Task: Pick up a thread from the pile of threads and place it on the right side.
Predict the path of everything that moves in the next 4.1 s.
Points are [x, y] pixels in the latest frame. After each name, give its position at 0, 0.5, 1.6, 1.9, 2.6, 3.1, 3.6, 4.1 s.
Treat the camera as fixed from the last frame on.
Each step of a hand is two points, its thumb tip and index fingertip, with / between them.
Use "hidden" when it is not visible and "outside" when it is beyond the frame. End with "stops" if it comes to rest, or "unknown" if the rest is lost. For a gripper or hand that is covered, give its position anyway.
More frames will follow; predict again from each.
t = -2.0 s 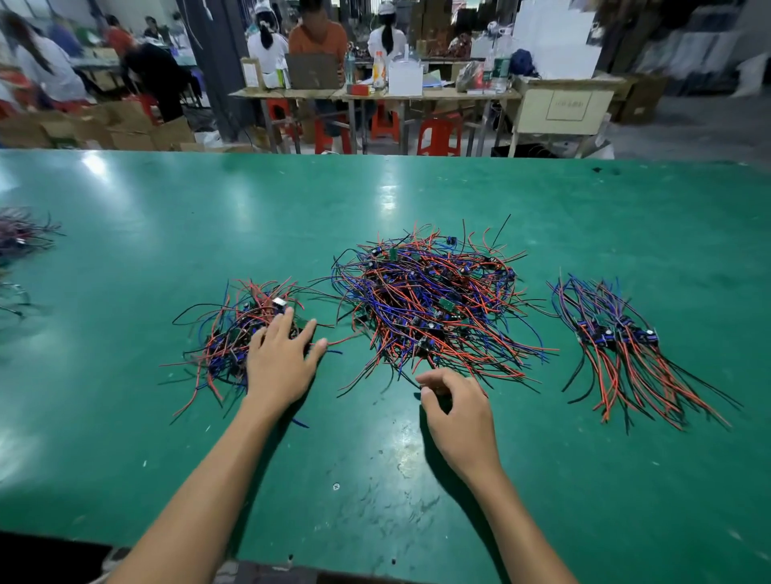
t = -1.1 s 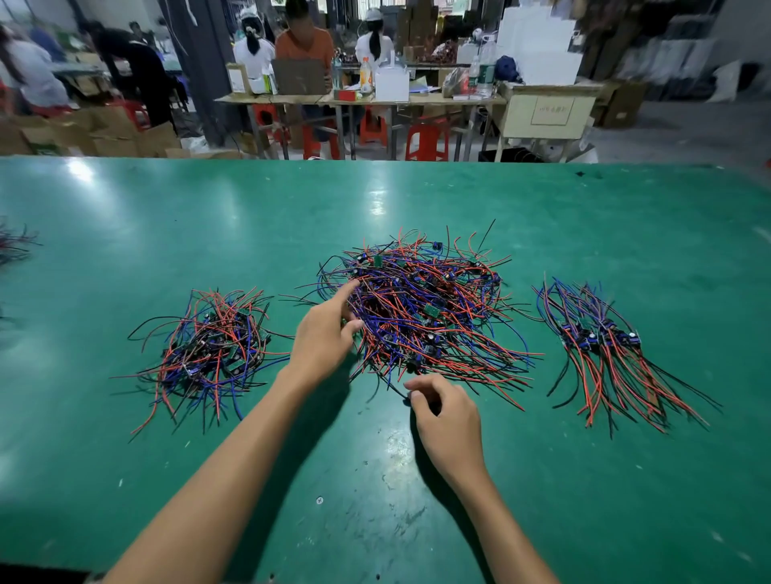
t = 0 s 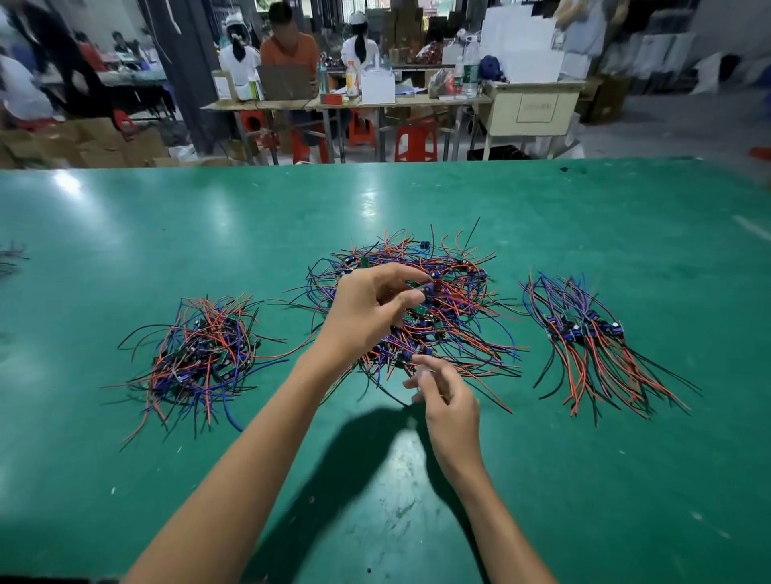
small circuit board with red, blue and black wires: [404, 359] [410, 389] [420, 414] [428, 420] [423, 371] [468, 383] [438, 410] [439, 430]
left hand: [418, 295]/[425, 283] [409, 406]/[412, 384] [433, 402]/[435, 416] [437, 410]/[443, 423] [413, 365]/[419, 370] [418, 411]/[424, 395] [432, 392]/[450, 399] [443, 413]/[458, 430]
right hand: [422, 369]/[413, 361] [423, 370]/[413, 381] [463, 362]/[440, 358] [486, 351]/[466, 342] [446, 371]/[439, 375] [470, 368]/[461, 370] [434, 382]/[427, 380] [443, 383]/[429, 393]

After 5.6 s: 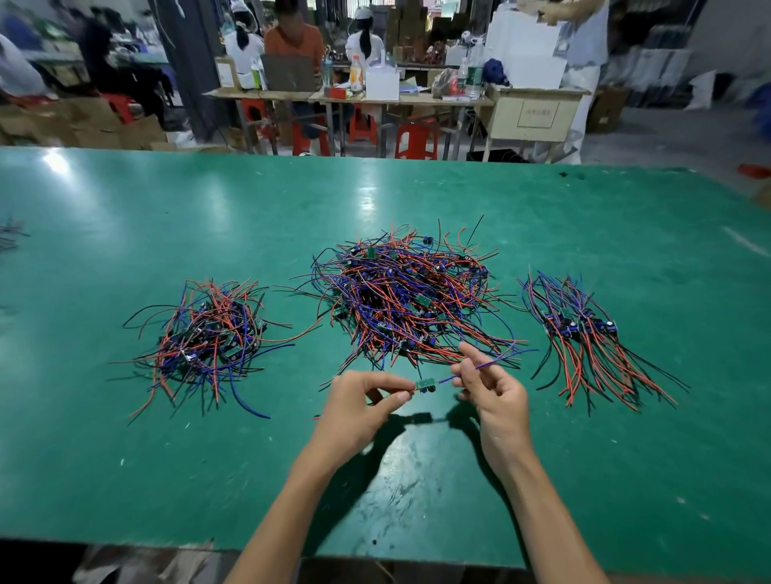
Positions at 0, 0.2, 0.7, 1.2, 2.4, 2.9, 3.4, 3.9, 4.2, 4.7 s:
small circuit board with red, blue and black wires: [425, 385] [425, 378] [434, 392] [448, 380] hidden hidden hidden hidden hidden hidden
small circuit board with red, blue and black wires: hidden hidden hidden hidden [420, 352] [413, 358] [404, 368] [448, 377] [467, 394] [431, 415]
left hand: [405, 392]/[412, 386] [405, 390]/[413, 380] [409, 386]/[422, 379] [441, 373]/[452, 380] [401, 368]/[414, 385] [400, 363]/[418, 372] [404, 378]/[407, 356] [429, 404]/[427, 380] [422, 381]/[436, 389] [428, 404]/[452, 405]
right hand: [464, 362]/[459, 348] [466, 363]/[467, 344] [475, 357]/[473, 350] [456, 363]/[446, 362] [458, 353]/[459, 355] [462, 364]/[456, 363] [410, 387]/[410, 393] [461, 368]/[447, 376] [462, 375]/[457, 381] [434, 387]/[434, 391]

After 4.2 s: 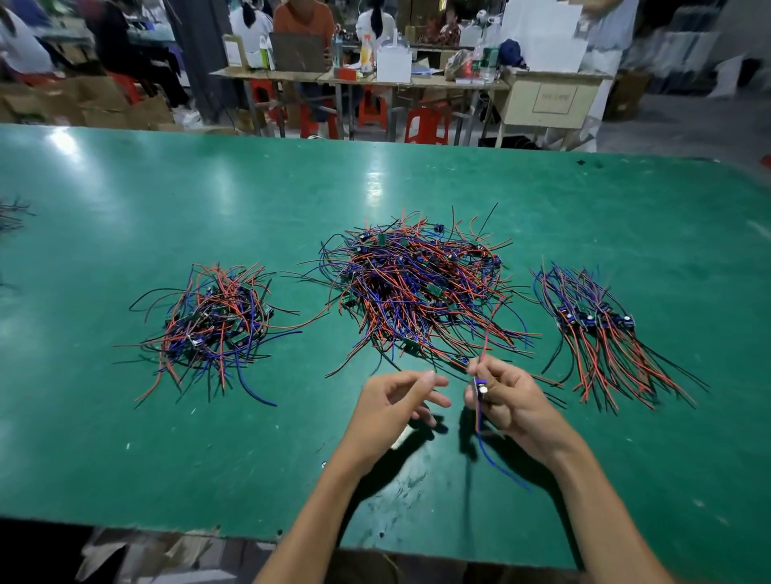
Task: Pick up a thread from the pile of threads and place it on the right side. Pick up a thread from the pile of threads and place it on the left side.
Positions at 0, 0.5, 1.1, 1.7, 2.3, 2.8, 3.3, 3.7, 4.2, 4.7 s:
small circuit board with red, blue and black wires: [479, 388] [441, 407] [437, 418] [441, 441] [397, 363] [443, 371] [453, 385] [448, 398] [452, 406] [451, 411]
left hand: [433, 373]/[447, 381] [438, 396]/[463, 398] [445, 395]/[465, 409] [461, 423]/[468, 437] [392, 354]/[408, 345] [417, 367]/[423, 363] [380, 349]/[384, 348] [446, 377]/[460, 392] [455, 384]/[467, 400] [455, 386]/[467, 397]
right hand: [475, 367]/[469, 374] [445, 380]/[445, 383] [446, 380]/[427, 386] [478, 336]/[460, 341] [400, 397]/[409, 379] [469, 361]/[457, 375] [465, 359]/[464, 373] [453, 369]/[448, 373] [458, 370]/[438, 374] [453, 371]/[433, 371]

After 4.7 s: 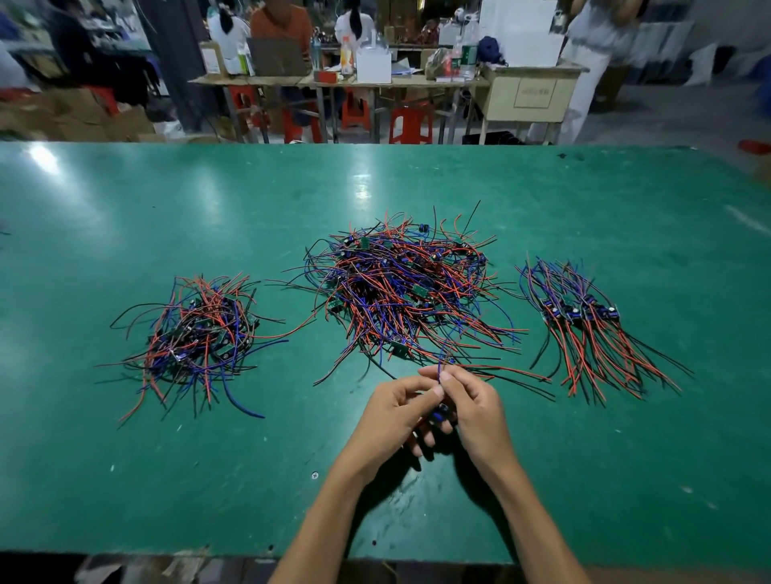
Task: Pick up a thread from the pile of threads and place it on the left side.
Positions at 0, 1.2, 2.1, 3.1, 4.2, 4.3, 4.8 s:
small circuit board with red, blue and black wires: [440, 413] [423, 421] [421, 376] hidden hidden hidden hidden
small circuit board with red, blue and black wires: hidden hidden hidden hidden [444, 326] [447, 330] [445, 351]
left hand: [443, 388]/[455, 398] [436, 399]/[445, 413] [404, 391]/[402, 386] [336, 354]/[359, 367] [342, 357]/[365, 372] [343, 357]/[365, 373] [416, 363]/[439, 379]
right hand: [440, 372]/[420, 374] [467, 358]/[439, 366] [458, 364]/[450, 360] [510, 301]/[520, 301] [471, 339]/[471, 341] [473, 342]/[471, 345] [468, 373]/[461, 371]

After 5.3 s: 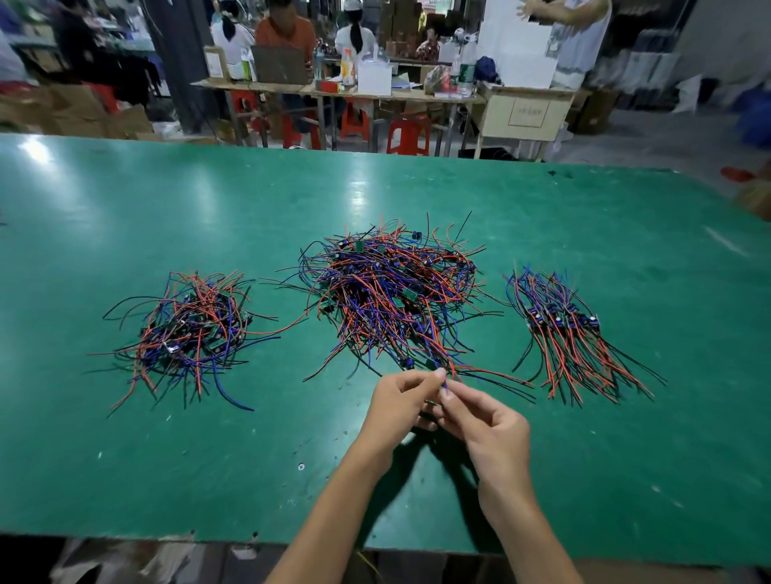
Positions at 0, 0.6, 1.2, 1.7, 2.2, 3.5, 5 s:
loose blue wire: [443, 385] [388, 372] [277, 290] stops
small circuit board with red, blue and black wires: [430, 362] [418, 363] [404, 376] [403, 404] [398, 398] [378, 400] [380, 397]
left hand: [445, 371]/[453, 389] [402, 382]/[406, 397] [284, 338]/[261, 313] [437, 396]/[430, 411] [425, 393]/[419, 391] [397, 383]/[403, 395] [402, 384]/[413, 391]
right hand: [442, 396]/[444, 382] [456, 422]/[451, 404] [449, 427]/[451, 428] [496, 413]/[488, 413] [436, 387]/[426, 388] [423, 382]/[417, 375] [455, 329]/[424, 333]

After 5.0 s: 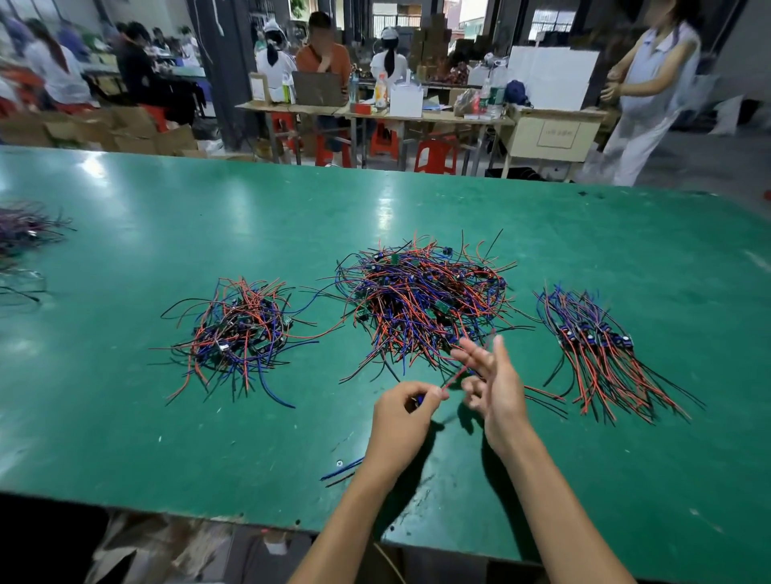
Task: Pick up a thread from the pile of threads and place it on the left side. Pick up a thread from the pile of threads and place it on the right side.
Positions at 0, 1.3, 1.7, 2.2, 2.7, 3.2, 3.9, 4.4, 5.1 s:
small circuit board with red, blue and black wires: [416, 401] [465, 393] [463, 411] [446, 418] [451, 424] [457, 408] [470, 388] [497, 376] hidden
left hand: [437, 390]/[448, 397] [456, 399]/[446, 393] [463, 387]/[477, 401] [453, 392]/[458, 427] [459, 404]/[471, 421] [457, 397]/[466, 412] [442, 411]/[449, 398] [436, 396]/[432, 393] [414, 384]/[415, 388]
right hand: [489, 340]/[458, 343] [480, 376]/[466, 368] [459, 374]/[455, 377] [452, 380]/[439, 382] [474, 340]/[463, 339] [471, 377]/[459, 382] [500, 380]/[481, 383] [520, 358]/[506, 362] [507, 329]/[517, 325]

